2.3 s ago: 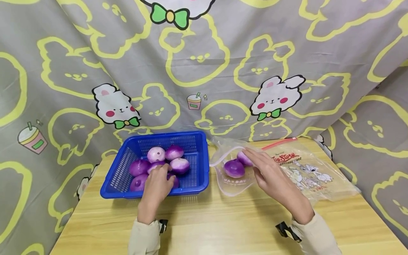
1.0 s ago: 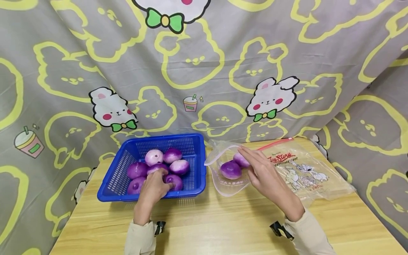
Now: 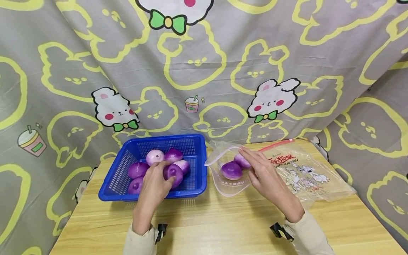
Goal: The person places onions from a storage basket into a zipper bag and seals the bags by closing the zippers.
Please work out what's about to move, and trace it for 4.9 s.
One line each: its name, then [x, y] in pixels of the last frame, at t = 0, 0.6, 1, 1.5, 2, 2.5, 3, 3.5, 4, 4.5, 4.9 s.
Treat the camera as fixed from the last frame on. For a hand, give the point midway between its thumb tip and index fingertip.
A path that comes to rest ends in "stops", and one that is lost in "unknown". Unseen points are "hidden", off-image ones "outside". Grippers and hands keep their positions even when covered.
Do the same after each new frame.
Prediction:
purple and white onion: [173, 175] [205, 172] [226, 180] [235, 182] stops
left hand: [172, 171] [206, 173] [229, 182] [227, 184] [219, 182] [204, 174] [195, 172] [185, 171] [170, 171] [163, 174] [163, 179]

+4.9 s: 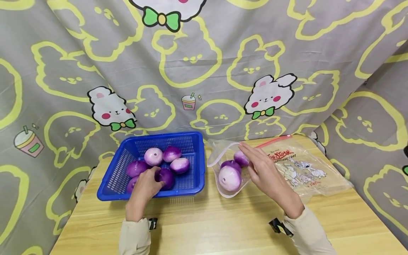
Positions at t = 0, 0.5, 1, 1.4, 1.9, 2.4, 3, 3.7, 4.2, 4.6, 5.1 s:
dark purple onion: [164, 178] [166, 180] [167, 181] [165, 179] [164, 178] [166, 173] [176, 166] [233, 179] [237, 165] [233, 157] [226, 158]
left hand: [161, 177] [162, 178] [163, 176] [162, 175] [163, 173] [166, 169] [176, 166] [235, 183] [234, 174] [234, 181] [226, 180]

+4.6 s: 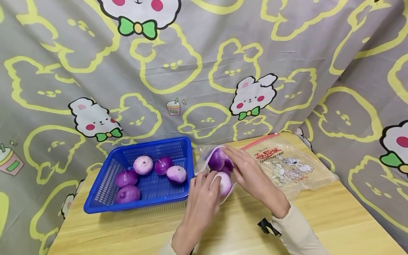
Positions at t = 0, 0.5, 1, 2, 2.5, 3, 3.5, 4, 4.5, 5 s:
dark purple onion: [217, 159] [209, 159] stops
left hand: [220, 183] [211, 182] [183, 173] [147, 167] [164, 170] [176, 174] stops

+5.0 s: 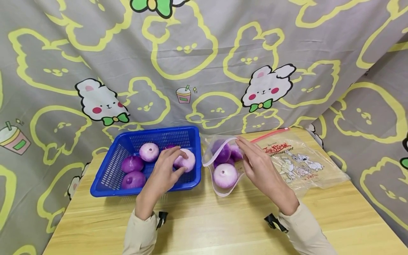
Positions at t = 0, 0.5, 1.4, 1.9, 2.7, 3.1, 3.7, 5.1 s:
pale purple onion: [185, 161] [189, 160] [211, 167] [225, 170] [228, 167] [238, 162] stops
left hand: [185, 165] [190, 165] [211, 174] [230, 178] [234, 181] [237, 187] [222, 176] [196, 167]

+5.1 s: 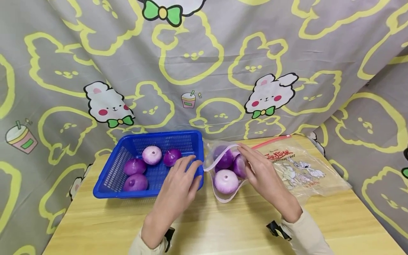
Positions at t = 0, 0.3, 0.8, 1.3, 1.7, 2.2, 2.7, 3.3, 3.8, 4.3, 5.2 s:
purple onion: [136, 183] [136, 183] [136, 183] [138, 183] [139, 183] [140, 182] [142, 180] [144, 178] [148, 174] [151, 171] [159, 166]
left hand: [200, 170] [186, 165] [168, 164] [150, 168] [138, 175] [136, 182] [140, 180] [144, 176] [147, 171] [150, 168] [160, 165]

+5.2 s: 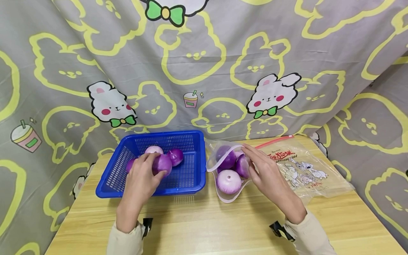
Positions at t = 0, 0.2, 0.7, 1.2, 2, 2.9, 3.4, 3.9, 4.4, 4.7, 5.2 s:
purple onion: [161, 166] [164, 165] [178, 166] [199, 173] [243, 186] [227, 168] [222, 160] [231, 172] stops
clear zipper bag: hidden [229, 169] [229, 169] [229, 168] [231, 165] [230, 167] [229, 166] [233, 171] [235, 174] stops
left hand: [162, 165] [165, 165] [180, 168] [200, 175] [240, 190] [235, 193] [235, 190] [217, 182] stops

